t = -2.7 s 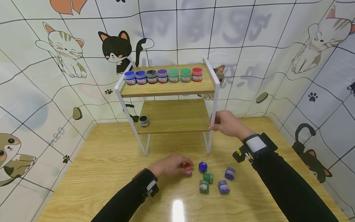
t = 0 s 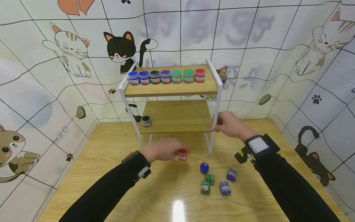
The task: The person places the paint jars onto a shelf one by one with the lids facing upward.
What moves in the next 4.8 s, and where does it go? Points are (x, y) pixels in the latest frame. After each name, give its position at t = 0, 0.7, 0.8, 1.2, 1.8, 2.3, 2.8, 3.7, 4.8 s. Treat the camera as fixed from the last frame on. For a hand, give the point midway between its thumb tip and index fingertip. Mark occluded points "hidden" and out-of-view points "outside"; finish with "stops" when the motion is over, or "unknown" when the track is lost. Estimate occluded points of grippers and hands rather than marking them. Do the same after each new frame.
small red paint jar: (183, 155) (179, 142) (178, 138) (174, 127) (160, 119) (157, 120) (156, 121) hidden (155, 121)
left hand: (188, 154) (183, 141) (181, 137) (177, 128) (162, 119) (160, 120) (159, 120) (168, 120) (189, 162)

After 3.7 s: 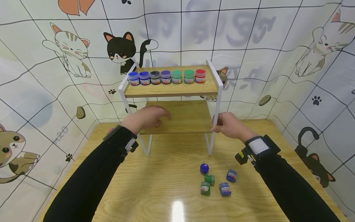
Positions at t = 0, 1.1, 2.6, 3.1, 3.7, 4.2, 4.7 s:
left hand: (168, 121) (189, 162) (209, 171) (206, 167) stops

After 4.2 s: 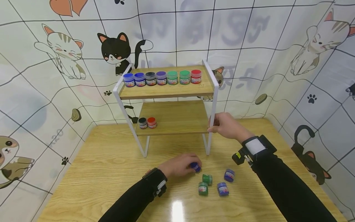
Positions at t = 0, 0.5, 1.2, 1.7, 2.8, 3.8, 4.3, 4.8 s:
small blue paint jar: (195, 166) (196, 165) (196, 167) (196, 168) (189, 162) (183, 147) (180, 137) (170, 124)
left hand: (201, 169) (201, 167) (202, 168) (201, 168) (195, 164) (189, 148) (184, 137) (175, 124)

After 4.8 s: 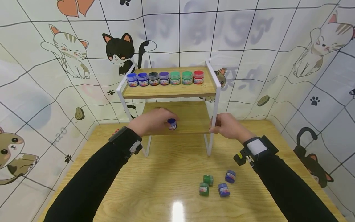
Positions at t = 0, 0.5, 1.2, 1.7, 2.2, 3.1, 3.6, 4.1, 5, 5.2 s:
small blue paint jar: (172, 124) (164, 121) stops
left hand: (177, 124) (169, 121) (169, 122) (169, 122) (174, 119) (188, 162) (202, 182) (206, 191) (203, 193) (201, 193)

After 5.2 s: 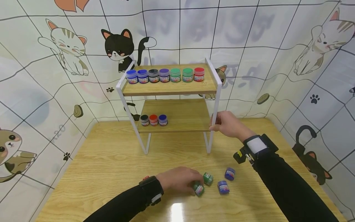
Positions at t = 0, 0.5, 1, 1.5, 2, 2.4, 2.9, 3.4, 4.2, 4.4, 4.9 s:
small green paint jar: (198, 189) (196, 184) (195, 182) (194, 181) (192, 177) (191, 171) (188, 166) (188, 156) (182, 129) (180, 123) (175, 119)
left hand: (201, 191) (199, 187) (199, 185) (199, 184) (197, 179) (195, 173) (193, 168) (193, 158) (186, 129) (184, 124) (180, 120)

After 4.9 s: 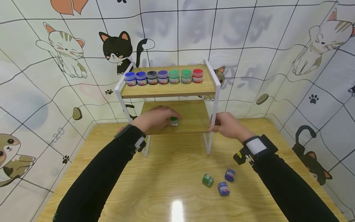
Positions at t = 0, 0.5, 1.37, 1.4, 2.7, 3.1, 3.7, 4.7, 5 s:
left hand: (179, 121) (177, 122) (177, 122) (177, 122) (202, 159) (211, 176) (214, 185) (207, 183) (209, 185)

